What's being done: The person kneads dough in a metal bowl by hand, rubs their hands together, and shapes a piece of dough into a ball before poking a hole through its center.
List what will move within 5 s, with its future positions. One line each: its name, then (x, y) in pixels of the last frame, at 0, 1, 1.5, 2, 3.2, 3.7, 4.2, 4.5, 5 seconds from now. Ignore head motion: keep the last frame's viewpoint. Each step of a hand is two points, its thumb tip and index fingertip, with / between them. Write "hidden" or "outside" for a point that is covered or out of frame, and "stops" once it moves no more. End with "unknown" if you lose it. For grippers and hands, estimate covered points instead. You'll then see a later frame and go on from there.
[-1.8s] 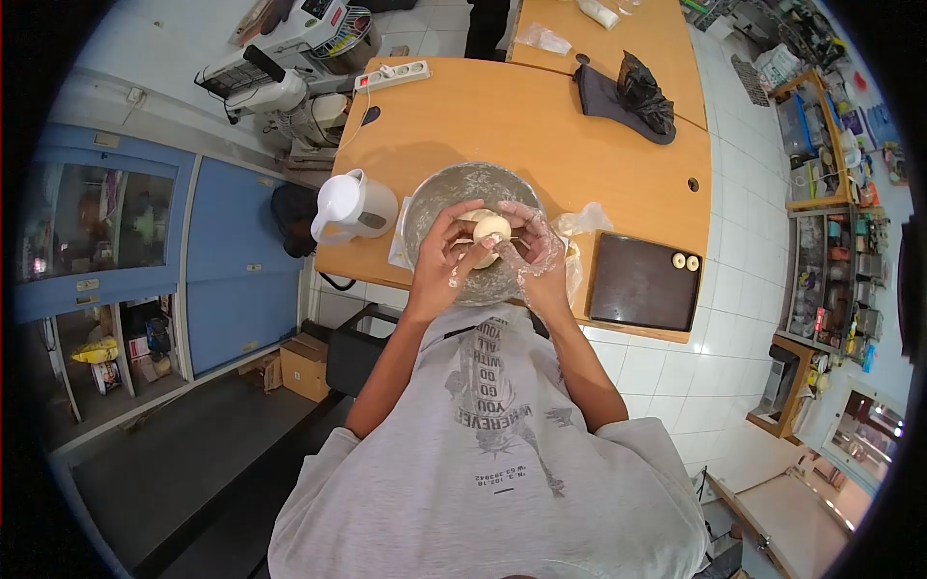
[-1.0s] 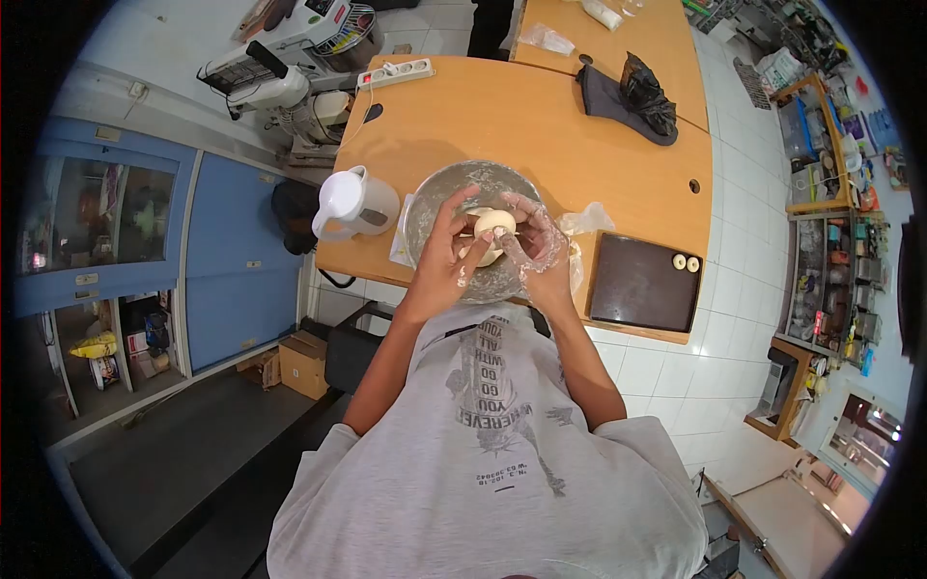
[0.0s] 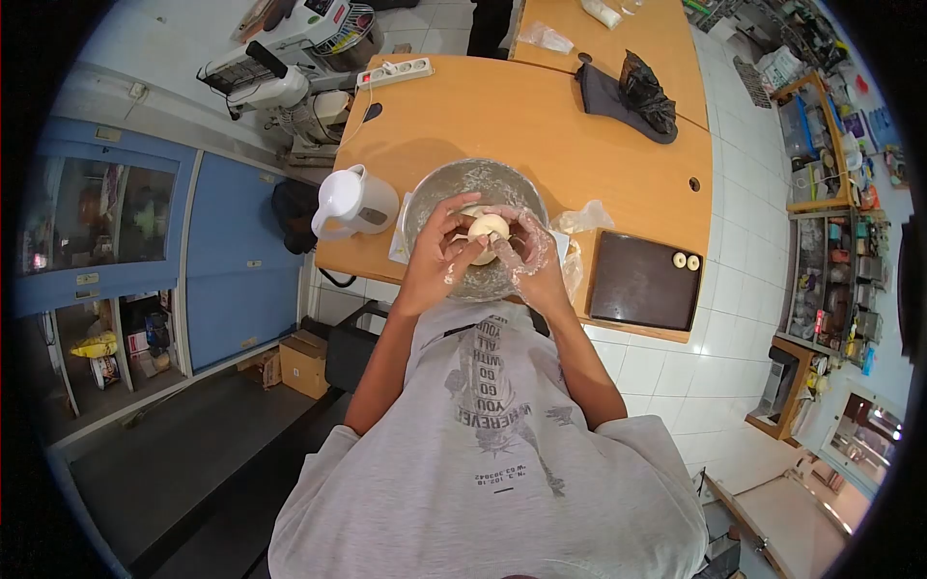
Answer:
small round piece of dough: (490, 230) (481, 238) (481, 237) (477, 232) (466, 239) (468, 241) (468, 229) stops
left hand: (487, 237)/(477, 192) (482, 239)/(477, 204) (483, 238)/(476, 204) (473, 235)/(468, 204) (466, 246)/(457, 215) (466, 248)/(461, 212) (467, 234)/(461, 205) stops
right hand: (492, 236)/(493, 208) (482, 244)/(487, 224) (482, 242)/(487, 221) (480, 239)/(482, 219) (469, 244)/(471, 219) (470, 246)/(469, 222) (475, 238)/(475, 215) (476, 233)/(474, 212) (479, 230)/(477, 207)

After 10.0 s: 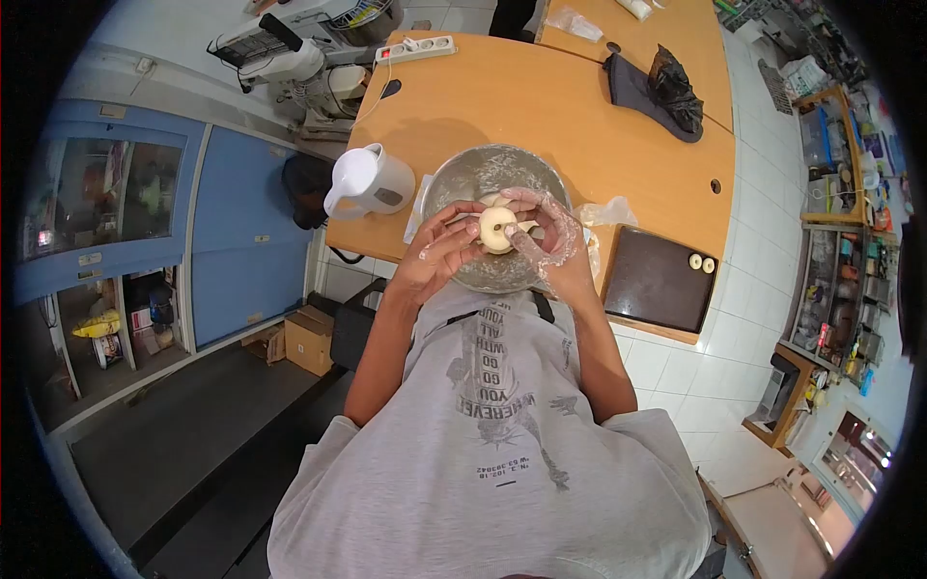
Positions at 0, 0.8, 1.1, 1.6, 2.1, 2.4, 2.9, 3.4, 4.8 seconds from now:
left hand: (473, 223)/(483, 205) (483, 224)/(488, 206) (481, 216)/(487, 209) (477, 210)/(478, 217) (468, 208)/(482, 204) (478, 214)/(488, 202) (471, 204)/(494, 207) (496, 229)/(499, 204) (496, 226)/(493, 202)
right hand: (508, 228)/(508, 191) (513, 222)/(508, 196) (508, 228)/(505, 203) (515, 211)/(502, 206) (512, 216)/(506, 198) (515, 215)/(513, 192) (511, 236)/(509, 208) (505, 233)/(509, 197) (502, 231)/(505, 210)

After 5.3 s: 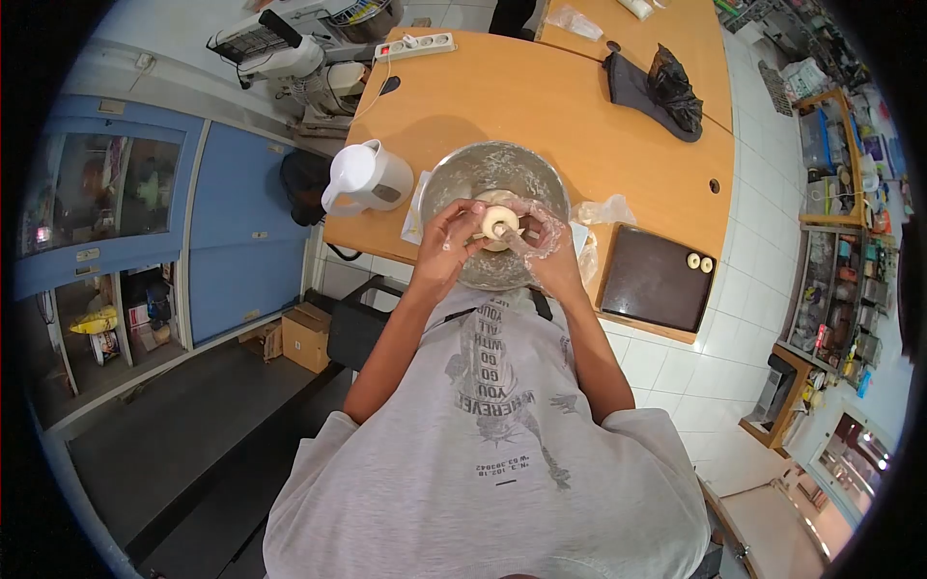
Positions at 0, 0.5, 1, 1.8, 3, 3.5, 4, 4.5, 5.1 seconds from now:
left hand: (478, 210)/(483, 202) (496, 227)/(490, 195) (492, 227)/(486, 196) (486, 221)/(486, 203) (494, 235)/(489, 197) (494, 229)/(486, 194) (495, 231)/(487, 198) (484, 219)/(490, 207) (478, 216)/(480, 202)

